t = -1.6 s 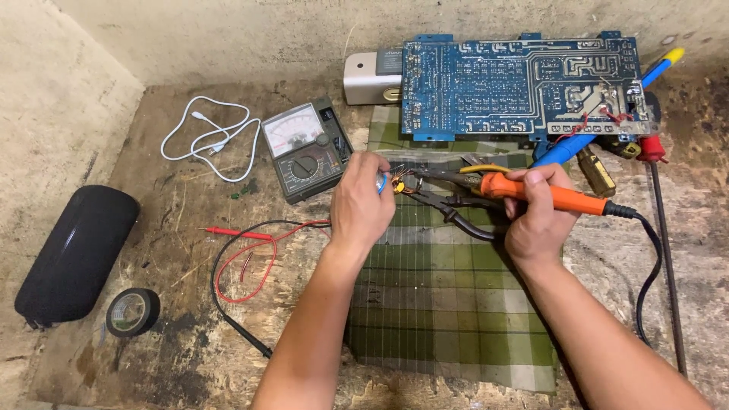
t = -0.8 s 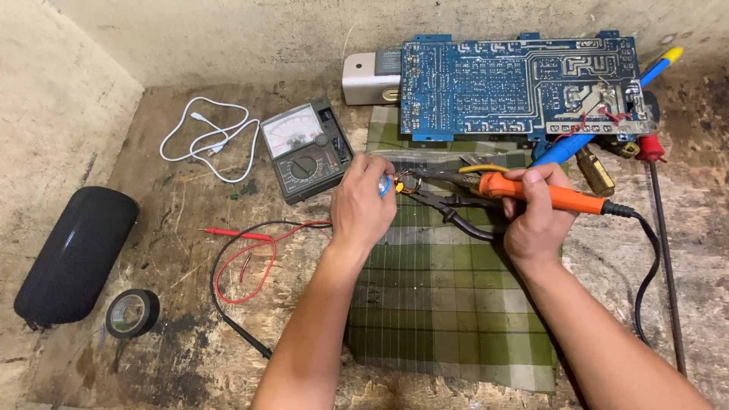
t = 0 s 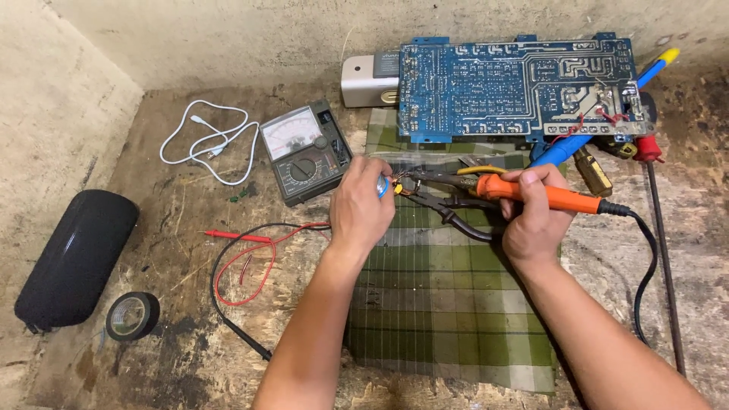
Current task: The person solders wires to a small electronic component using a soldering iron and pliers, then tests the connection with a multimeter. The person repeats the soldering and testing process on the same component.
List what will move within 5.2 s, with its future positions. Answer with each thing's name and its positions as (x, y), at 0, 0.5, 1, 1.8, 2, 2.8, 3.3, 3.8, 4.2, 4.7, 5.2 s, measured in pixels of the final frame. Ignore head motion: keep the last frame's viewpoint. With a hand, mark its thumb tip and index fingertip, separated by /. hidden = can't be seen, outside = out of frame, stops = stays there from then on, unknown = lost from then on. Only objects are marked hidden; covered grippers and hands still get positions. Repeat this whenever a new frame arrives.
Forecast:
orange soldering iron: (524, 194) (527, 194) (606, 187) outside outside hidden hidden hidden hidden hidden hidden
blue solder spool: (383, 186) (380, 185) (400, 212) (435, 260) stops
yellow toroid coil with wire leads: (398, 187) (398, 187) (398, 187) (403, 191) (405, 190) (362, 167) (354, 162) (358, 162) (346, 157) (318, 155) (315, 152)
yellow-handled cutters: (482, 172) (482, 172) (482, 172) (482, 172) (482, 172) (482, 172) (482, 172) (482, 172) (482, 172) (473, 189) (423, 80)
left hand: (387, 183)/(389, 176) (384, 180)/(386, 174) (415, 220)/(390, 220) (406, 207)/(389, 186) (409, 200)/(396, 187) (370, 178)/(350, 163) (363, 174)/(339, 160) (367, 174)/(341, 163) (358, 170)/(331, 158) (332, 160)/(304, 150) (333, 151)/(314, 143)
right hand: (531, 172)/(514, 179) (530, 170)/(513, 178) (629, 165)/(592, 169) outside outside (384, 82)/(375, 68) (390, 141)/(379, 141) (391, 116)/(389, 119) (426, 62)/(422, 59) (486, 195)/(487, 172) (461, 99)/(455, 97)

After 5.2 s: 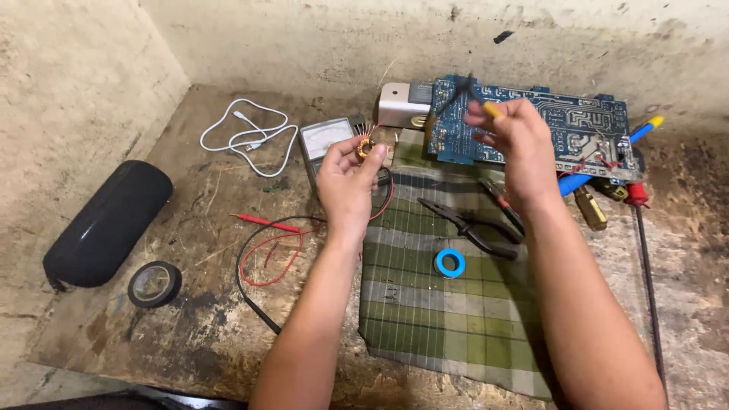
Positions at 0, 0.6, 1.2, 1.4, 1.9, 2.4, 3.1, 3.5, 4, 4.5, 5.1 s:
yellow toroid coil with wire leads: (366, 148) (376, 151) (403, 169) (414, 177) (415, 175) (416, 175) (411, 171) stops
yellow-handled cutters: (465, 102) (447, 169) (432, 203) stops
left hand: (383, 148)/(364, 141) (392, 153)/(376, 135) (411, 174)/(410, 145) (419, 183)/(420, 156) (420, 180)/(423, 155) (419, 180)/(425, 152) (417, 177)/(413, 156) stops
right hand: (498, 119)/(491, 118) (441, 171)/(452, 170) (453, 183)/(442, 165) (452, 183)/(442, 161) (442, 183)/(433, 175) (447, 180)/(440, 173) (432, 190)/(428, 191) (437, 188)/(439, 184) (445, 182)/(444, 180) (441, 185)/(443, 183) (444, 183)/(448, 179)

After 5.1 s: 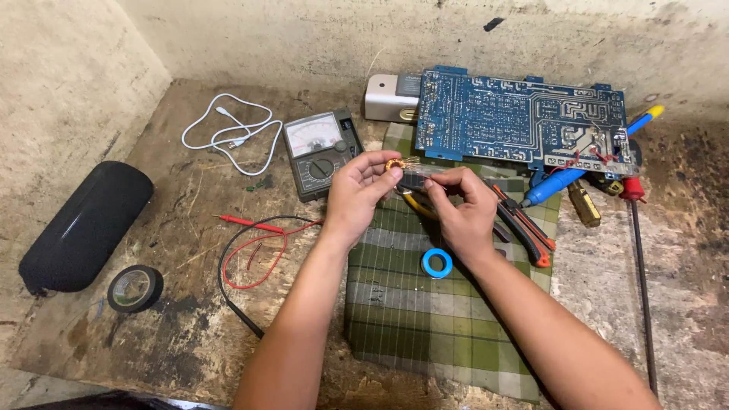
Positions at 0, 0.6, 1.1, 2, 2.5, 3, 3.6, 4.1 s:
yellow toroid coil with wire leads: (394, 166) (395, 176) (395, 184) stops
left hand: (400, 172)/(397, 155) (408, 179)/(405, 166) (409, 185)/(409, 178) (409, 187)/(402, 169) (411, 193)/(399, 172) stops
right hand: (430, 180)/(434, 177) (427, 181)/(422, 180) (428, 179)/(425, 181) (426, 184)/(428, 174) (431, 177)/(429, 194) (433, 179)/(429, 176) (430, 177)/(427, 185) (430, 174)/(429, 184)

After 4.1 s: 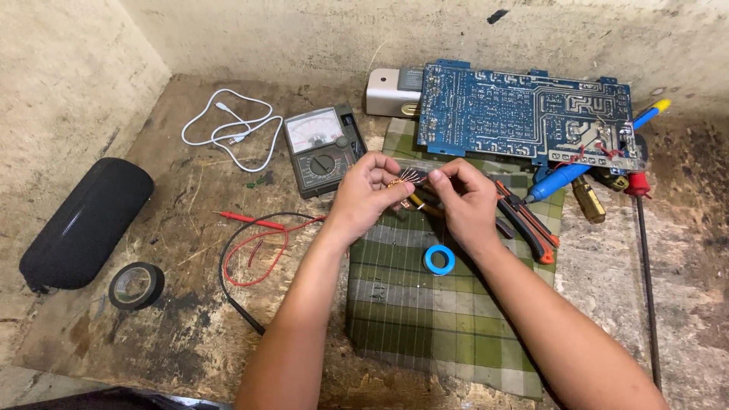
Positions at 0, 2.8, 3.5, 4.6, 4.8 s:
yellow toroid coil with wire leads: (398, 182) (399, 205) (404, 207) stops
left hand: (411, 187)/(398, 169) (409, 209)/(407, 208) stops
right hand: (433, 170)/(432, 180) outside (570, 157)/(549, 170) (554, 156)/(541, 172) (554, 158)/(542, 171)

